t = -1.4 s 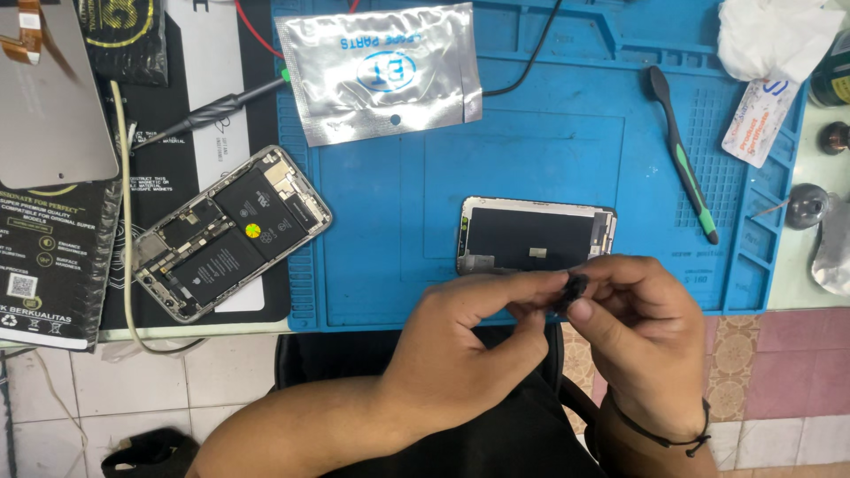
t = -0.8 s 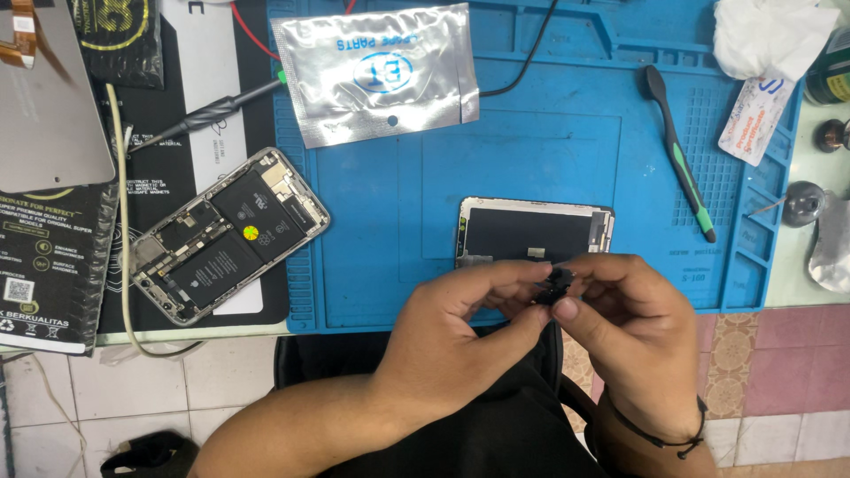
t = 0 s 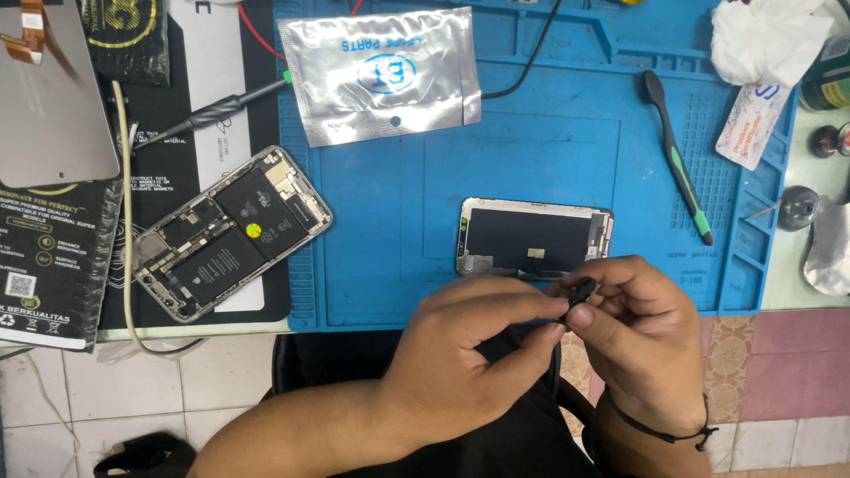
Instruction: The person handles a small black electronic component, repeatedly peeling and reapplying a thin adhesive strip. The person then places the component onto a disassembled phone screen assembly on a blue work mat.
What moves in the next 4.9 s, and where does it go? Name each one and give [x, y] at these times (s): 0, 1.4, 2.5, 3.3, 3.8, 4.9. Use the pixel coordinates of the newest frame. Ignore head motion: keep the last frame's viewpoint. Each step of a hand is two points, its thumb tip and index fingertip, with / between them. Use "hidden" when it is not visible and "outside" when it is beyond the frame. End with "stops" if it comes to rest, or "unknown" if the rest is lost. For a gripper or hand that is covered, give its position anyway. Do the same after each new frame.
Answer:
small black component with flex cable: [578, 292] [591, 268] [584, 258] [567, 270] [560, 269] [525, 262]
left hand: [556, 336]/[562, 307] [562, 312]/[563, 274] [532, 291]/[528, 250] [531, 277]/[513, 263] [529, 266]/[511, 256] [489, 276]/[495, 245]
right hand: [579, 311]/[582, 282] [600, 279]/[602, 262] [605, 270]/[619, 239] [592, 282]/[601, 254] [596, 274]/[590, 248] [523, 300]/[578, 229]

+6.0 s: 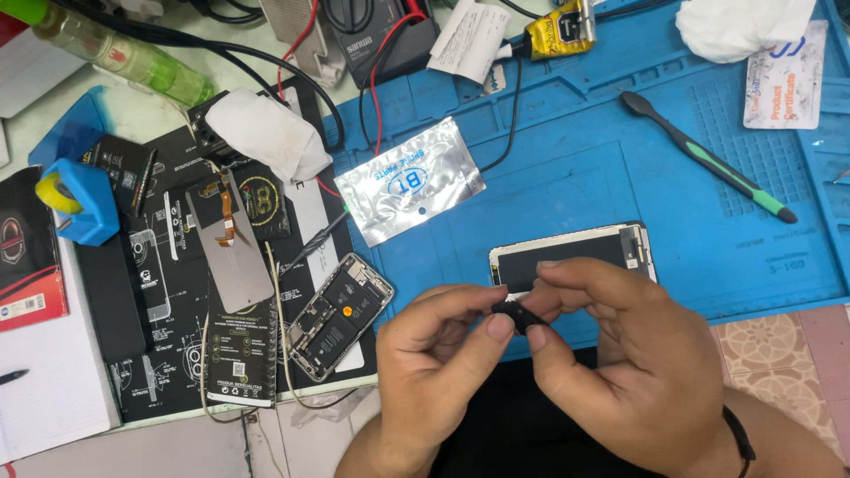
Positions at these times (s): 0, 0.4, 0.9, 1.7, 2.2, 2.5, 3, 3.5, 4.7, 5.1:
small black component with flex cable: [518, 315] [523, 318] [528, 319] [542, 307] [551, 301] [554, 304] [596, 333] [569, 368] [574, 362] [562, 362]
left hand: [502, 327]/[498, 293] [507, 326]/[505, 296] [505, 323]/[508, 297] [518, 329]/[521, 295] [548, 349]/[536, 287] [564, 355]/[546, 285] [573, 358]/[571, 328] [549, 392]/[547, 356] [556, 383]/[529, 332] [544, 381]/[508, 328]
right hand: [530, 336]/[553, 268] [531, 340]/[549, 271] [547, 333]/[550, 300] [577, 324]/[570, 291] [583, 314]/[580, 284] [575, 320]/[570, 272] [615, 341]/[604, 316] [595, 384]/[592, 350] [594, 371]/[609, 339] [584, 377]/[598, 335]

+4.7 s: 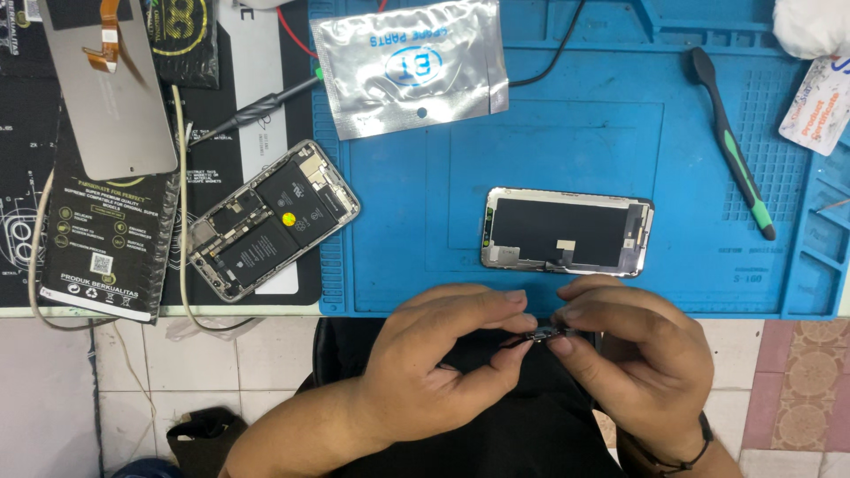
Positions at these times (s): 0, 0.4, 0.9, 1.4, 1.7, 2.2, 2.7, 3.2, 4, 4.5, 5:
small black component with flex cable: [546, 332] [533, 329] [531, 318] [539, 315] [540, 314] [542, 313] [543, 313] [538, 327] [540, 326] [536, 330] [533, 320]
left hand: [525, 351]/[521, 295] [510, 346]/[495, 285] [511, 337]/[494, 306] [519, 346]/[513, 327] [527, 348]/[528, 340] [533, 355]/[531, 339] [527, 336]/[527, 323] [522, 348]/[491, 243] [516, 349]/[495, 261] [516, 355]/[499, 283] [514, 341]/[496, 290]
right hand: [554, 341]/[582, 314] [541, 345]/[571, 308] [551, 333]/[573, 309] [557, 325]/[566, 310] [563, 323]/[571, 308] [569, 322]/[573, 301] [550, 335]/[579, 317] [540, 345]/[567, 322] [541, 344]/[575, 326] [538, 349]/[564, 330] [553, 335]/[571, 316]

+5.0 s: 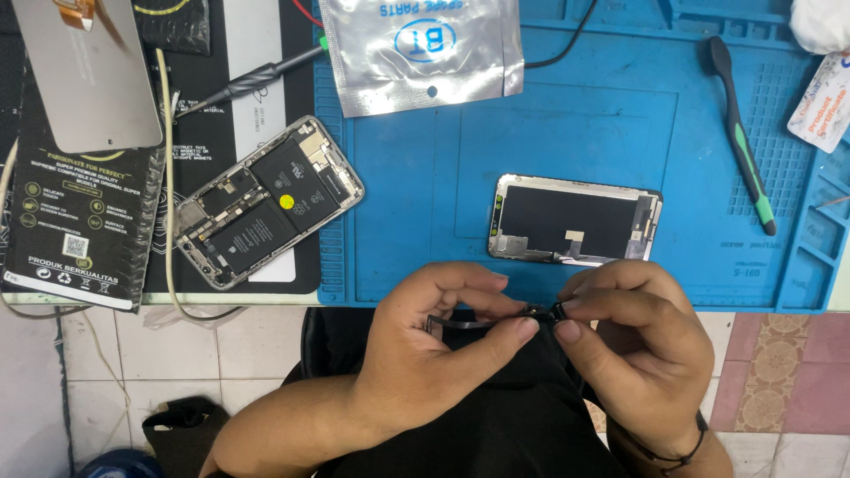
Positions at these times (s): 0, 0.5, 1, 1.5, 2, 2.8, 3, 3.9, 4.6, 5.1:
small black component with flex cable: [542, 313] [547, 312] [551, 321] [549, 321] [551, 328] [554, 332] [550, 331] [548, 328] [544, 319] [567, 325]
left hand: [523, 335]/[505, 282] [523, 331]/[512, 281] [528, 343]/[522, 325] [524, 343]/[520, 326] [527, 349]/[524, 336] [526, 351]/[518, 337] [525, 354]/[517, 339] [527, 348]/[518, 336] [540, 339]/[531, 331] [551, 362]/[545, 361]
right hand: [559, 328]/[579, 309] [561, 327]/[572, 293] [570, 335]/[579, 304] [566, 332]/[581, 308] [569, 340]/[588, 317] [570, 361]/[592, 301] [571, 351]/[585, 300] [549, 335]/[584, 295] [561, 333]/[572, 306] [605, 329]/[635, 276]

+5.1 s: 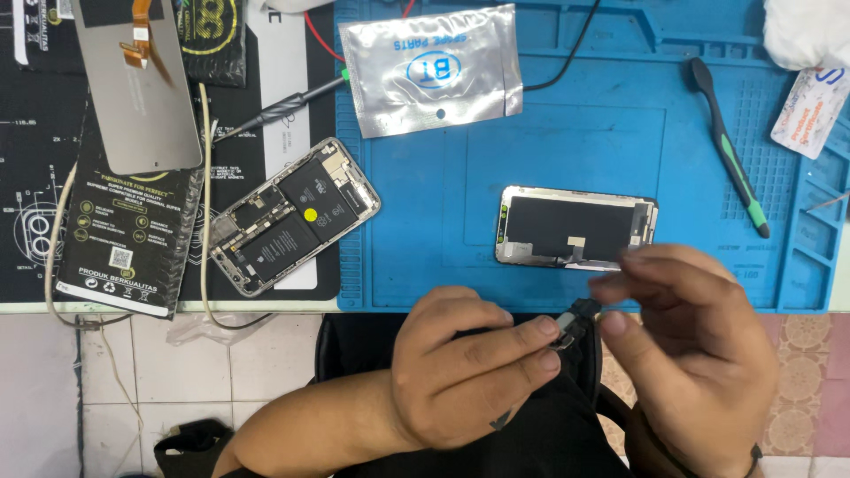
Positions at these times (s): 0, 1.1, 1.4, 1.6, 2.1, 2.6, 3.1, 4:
small black component with flex cable: [574, 320] [562, 328] [556, 320] [556, 320] [550, 308] [551, 306] [551, 309] [543, 308]
left hand: [560, 356]/[554, 354] [541, 350]/[536, 277] [535, 344]/[524, 268] [532, 343]/[521, 268] [528, 330]/[533, 272] [524, 326]/[532, 274] [526, 328]/[529, 274] [514, 327]/[507, 270]
right hand: [611, 326]/[636, 275] [600, 334]/[588, 302] [590, 351]/[594, 330] [576, 344]/[596, 323] [551, 343]/[579, 310] [552, 334]/[586, 307] [576, 321]/[596, 290] [561, 317]/[577, 282]

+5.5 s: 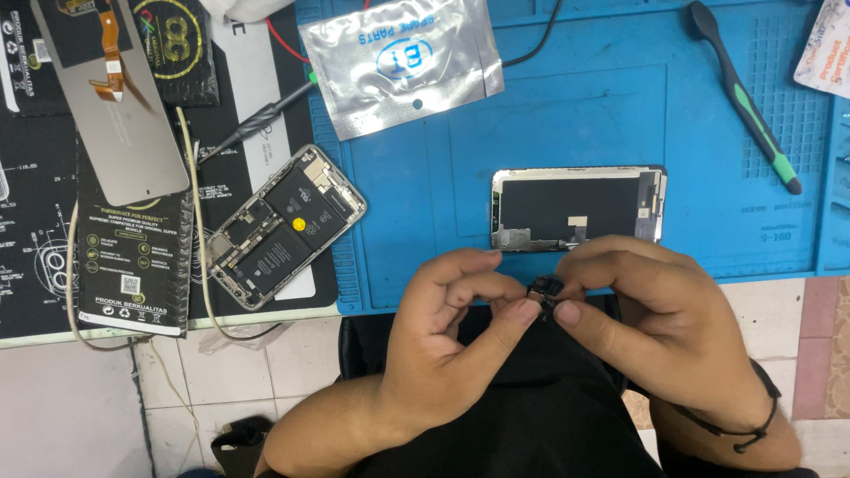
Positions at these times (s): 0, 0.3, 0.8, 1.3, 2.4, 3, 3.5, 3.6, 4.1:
small black component with flex cable: [546, 292] [545, 291] [548, 296] [528, 306] [499, 300] [500, 291] stops
left hand: [522, 314]/[499, 255] [524, 314]/[501, 256] [516, 315]/[505, 261] [495, 311]/[486, 264] [472, 305]/[485, 278] [473, 301]/[497, 276] [474, 303]/[497, 276] [476, 305]/[499, 278] [480, 307]/[505, 277]
right hand: [567, 318]/[563, 294] [558, 321]/[559, 291] [570, 318]/[565, 298] [557, 319]/[543, 307] [512, 325]/[528, 298] [509, 319]/[530, 288] [509, 322]/[526, 284] [510, 323]/[527, 286] [516, 320]/[529, 284]

